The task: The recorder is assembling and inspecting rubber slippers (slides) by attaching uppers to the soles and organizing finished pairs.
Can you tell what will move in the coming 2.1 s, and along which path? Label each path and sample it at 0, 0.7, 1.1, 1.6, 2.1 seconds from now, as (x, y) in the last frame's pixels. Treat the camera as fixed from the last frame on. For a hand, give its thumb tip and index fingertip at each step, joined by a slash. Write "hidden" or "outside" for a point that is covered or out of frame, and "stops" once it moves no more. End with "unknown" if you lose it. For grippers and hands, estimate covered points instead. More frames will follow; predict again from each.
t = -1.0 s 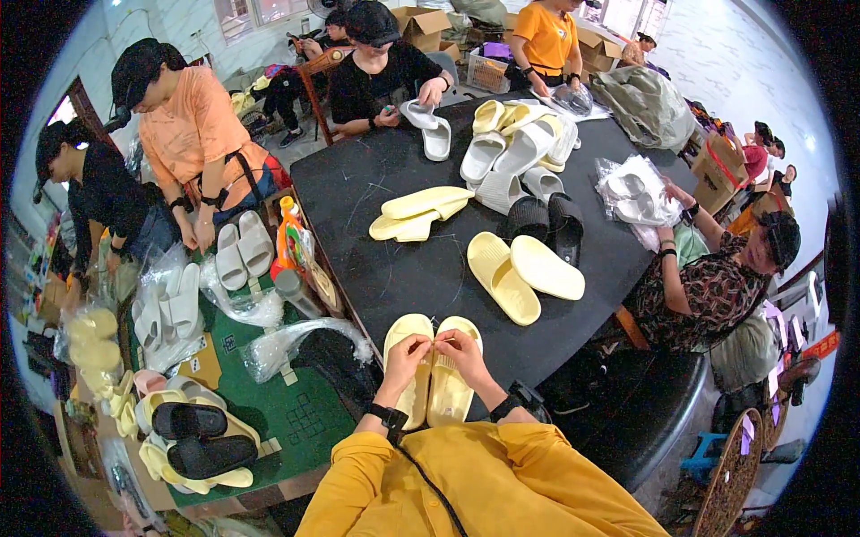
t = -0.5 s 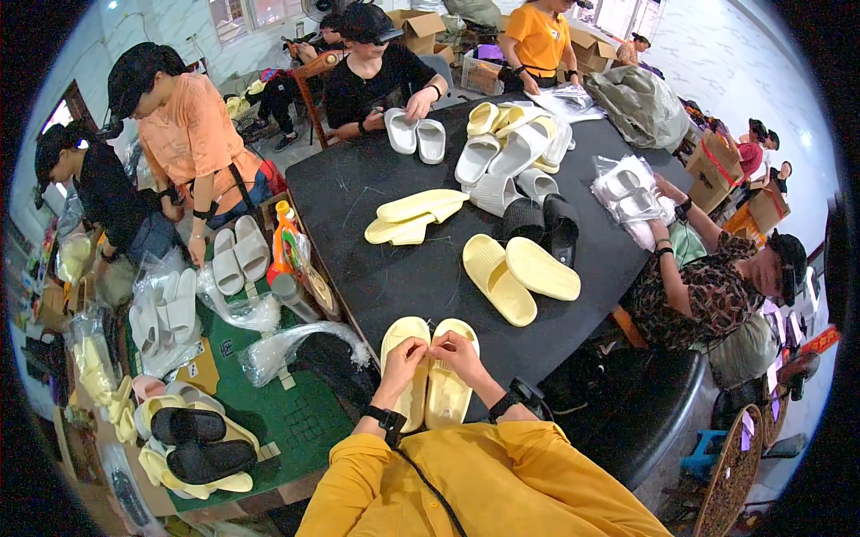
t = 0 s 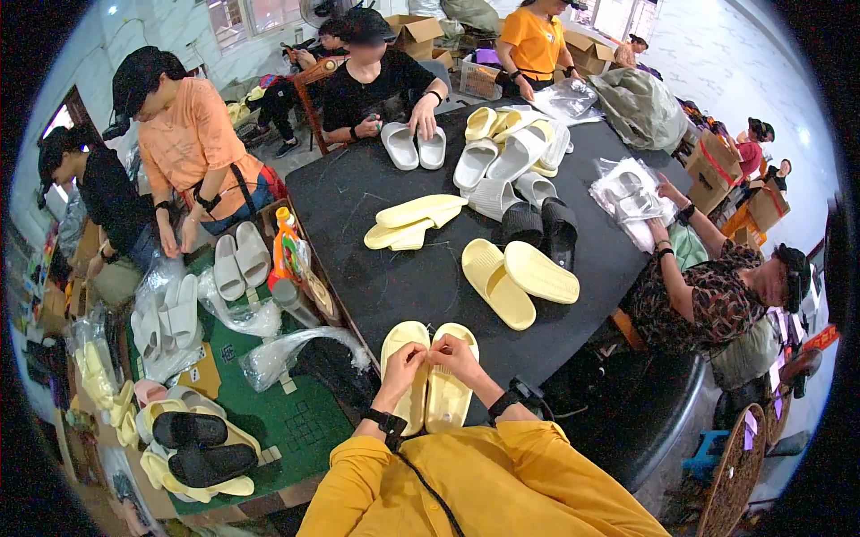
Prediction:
pair of pale yellow slides tied together: (429, 377) (429, 377) (429, 377) (399, 386) (218, 448)
left hand: (425, 352)/(427, 352) (424, 352)/(427, 354) (425, 351)/(427, 353) (398, 401)/(394, 401) (159, 440)/(163, 441)
right hand: (430, 353)/(434, 351) (429, 354)/(434, 352) (436, 351)/(436, 348) (486, 288)/(484, 274) (494, 294)/(490, 283)

